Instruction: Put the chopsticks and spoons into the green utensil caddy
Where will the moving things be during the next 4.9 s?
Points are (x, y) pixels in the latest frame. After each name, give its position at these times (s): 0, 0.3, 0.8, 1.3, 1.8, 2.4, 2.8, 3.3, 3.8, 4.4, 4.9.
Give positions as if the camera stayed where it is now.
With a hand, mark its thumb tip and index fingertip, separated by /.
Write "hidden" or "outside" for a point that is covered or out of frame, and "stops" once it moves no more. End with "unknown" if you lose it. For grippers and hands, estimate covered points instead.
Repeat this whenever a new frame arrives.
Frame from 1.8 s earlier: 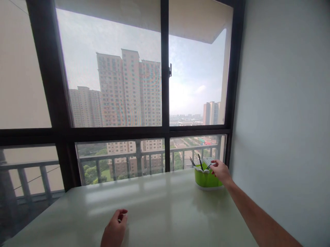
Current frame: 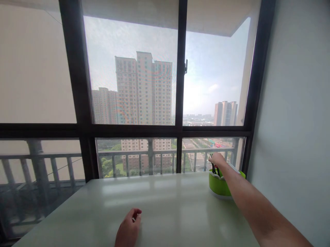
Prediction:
green utensil caddy: (223, 186) (223, 186) (223, 186) (223, 186) (223, 186) (223, 186) (223, 186) (223, 186) (226, 185) (188, 214) (183, 217)
bunch of white spoons: (218, 176) (218, 176) (218, 176) (218, 176) (218, 176) (218, 176) (218, 176) (218, 176) (218, 176) (218, 176) (165, 204)
bunch of black chopsticks: (213, 167) (213, 167) (212, 167) (209, 164) (173, 201) stops
left hand: (139, 215)/(141, 214) (139, 214)/(140, 215) (140, 214)/(141, 215) (140, 214)/(142, 214) (139, 213)/(141, 213) (141, 211)/(141, 213) (141, 210)/(141, 213) (143, 210)/(143, 216) (143, 211)/(143, 216) (169, 217)/(161, 193) (170, 212)/(172, 206)
right hand: (209, 161)/(212, 160) (208, 162)/(212, 160) (208, 163)/(211, 163) (206, 167)/(210, 167) (196, 185)/(198, 189) (209, 204)/(210, 210) (212, 203)/(212, 207) (246, 182)/(253, 179) (226, 170)/(231, 165) (183, 192)/(190, 184) (210, 192)/(207, 192)

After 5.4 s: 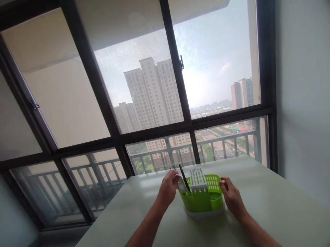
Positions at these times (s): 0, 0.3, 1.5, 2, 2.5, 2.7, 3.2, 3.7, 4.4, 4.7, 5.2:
bunch of white spoons: (181, 184) (181, 189) (141, 192) (139, 201) (137, 210) (136, 214) stops
bunch of black chopsticks: (183, 177) (183, 177) (183, 177) (183, 177) (183, 177) (183, 177) (184, 182) (155, 172) (126, 223) (123, 229) (121, 229)
left hand: (178, 177)/(180, 179) (177, 186)/(182, 183) (135, 179)/(133, 179) unknown

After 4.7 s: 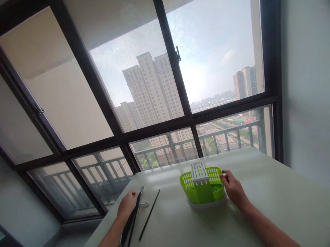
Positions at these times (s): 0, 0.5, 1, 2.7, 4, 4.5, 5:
green utensil caddy: (204, 187) (204, 187) (170, 170) (143, 173) stops
bunch of black chopsticks: (132, 220) (131, 220) (131, 220) (131, 220) (136, 211) (146, 206) (152, 207)
left hand: (140, 194)/(138, 198) (192, 195)/(193, 187) (161, 174)/(163, 172) (182, 233)/(184, 224) (148, 212)/(137, 214) (144, 213)/(144, 211) (153, 211)/(154, 211)
right hand: (221, 175)/(221, 174) (222, 176)/(221, 174) (220, 179)/(219, 176) (218, 186)/(221, 192) (223, 195)/(227, 201) stops

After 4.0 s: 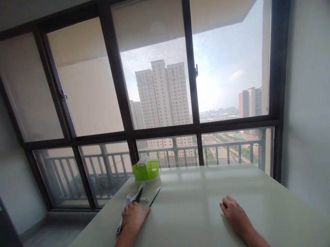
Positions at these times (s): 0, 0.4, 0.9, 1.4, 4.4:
bunch of white spoons: (128, 204) (128, 204) (128, 204) (128, 204) (152, 187)
bunch of black chopsticks: (136, 204) (145, 202) (151, 203) (189, 199) (220, 212)
left hand: (147, 208)/(136, 208) (143, 208)/(143, 206) (152, 207)/(152, 209) (197, 200)/(195, 205) (155, 199)/(156, 194)
right hand: (221, 203)/(224, 209) (222, 203)/(224, 209) (222, 202)/(224, 208) (214, 199)/(212, 203) (227, 196)/(229, 203)

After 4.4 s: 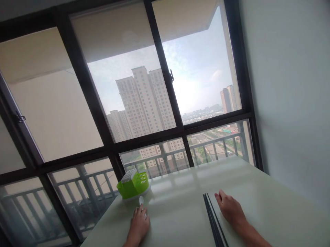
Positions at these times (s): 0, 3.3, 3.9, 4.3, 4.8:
green utensil caddy: (133, 186) (136, 184) (187, 177) (193, 177) (193, 179)
bunch of white spoons: (141, 204) (184, 224) stops
bunch of black chopsticks: (214, 222) (214, 222) (214, 222) (214, 222) (211, 210)
left hand: (146, 216)/(147, 210) (135, 175)/(132, 173) (189, 173)/(186, 164) (197, 174)/(192, 164) (160, 191)/(161, 192)
right hand: (217, 195)/(220, 201) (225, 201)/(224, 204) (227, 201)/(225, 203) (220, 206)/(223, 210) (211, 215)/(214, 212)

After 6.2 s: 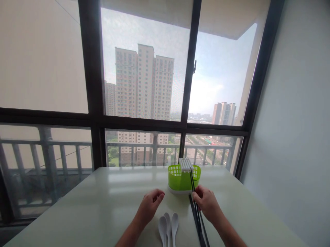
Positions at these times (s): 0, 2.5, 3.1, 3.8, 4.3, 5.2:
pair of black chopsticks: (197, 204) (178, 166) stops
left hand: (165, 195)/(166, 199) (157, 194)/(158, 198) (157, 194)/(158, 200) stops
right hand: (194, 194)/(195, 198) (177, 159)/(179, 158) (177, 159)/(179, 160) (178, 153)/(178, 155) (177, 156)/(178, 158) (196, 215)/(195, 213)

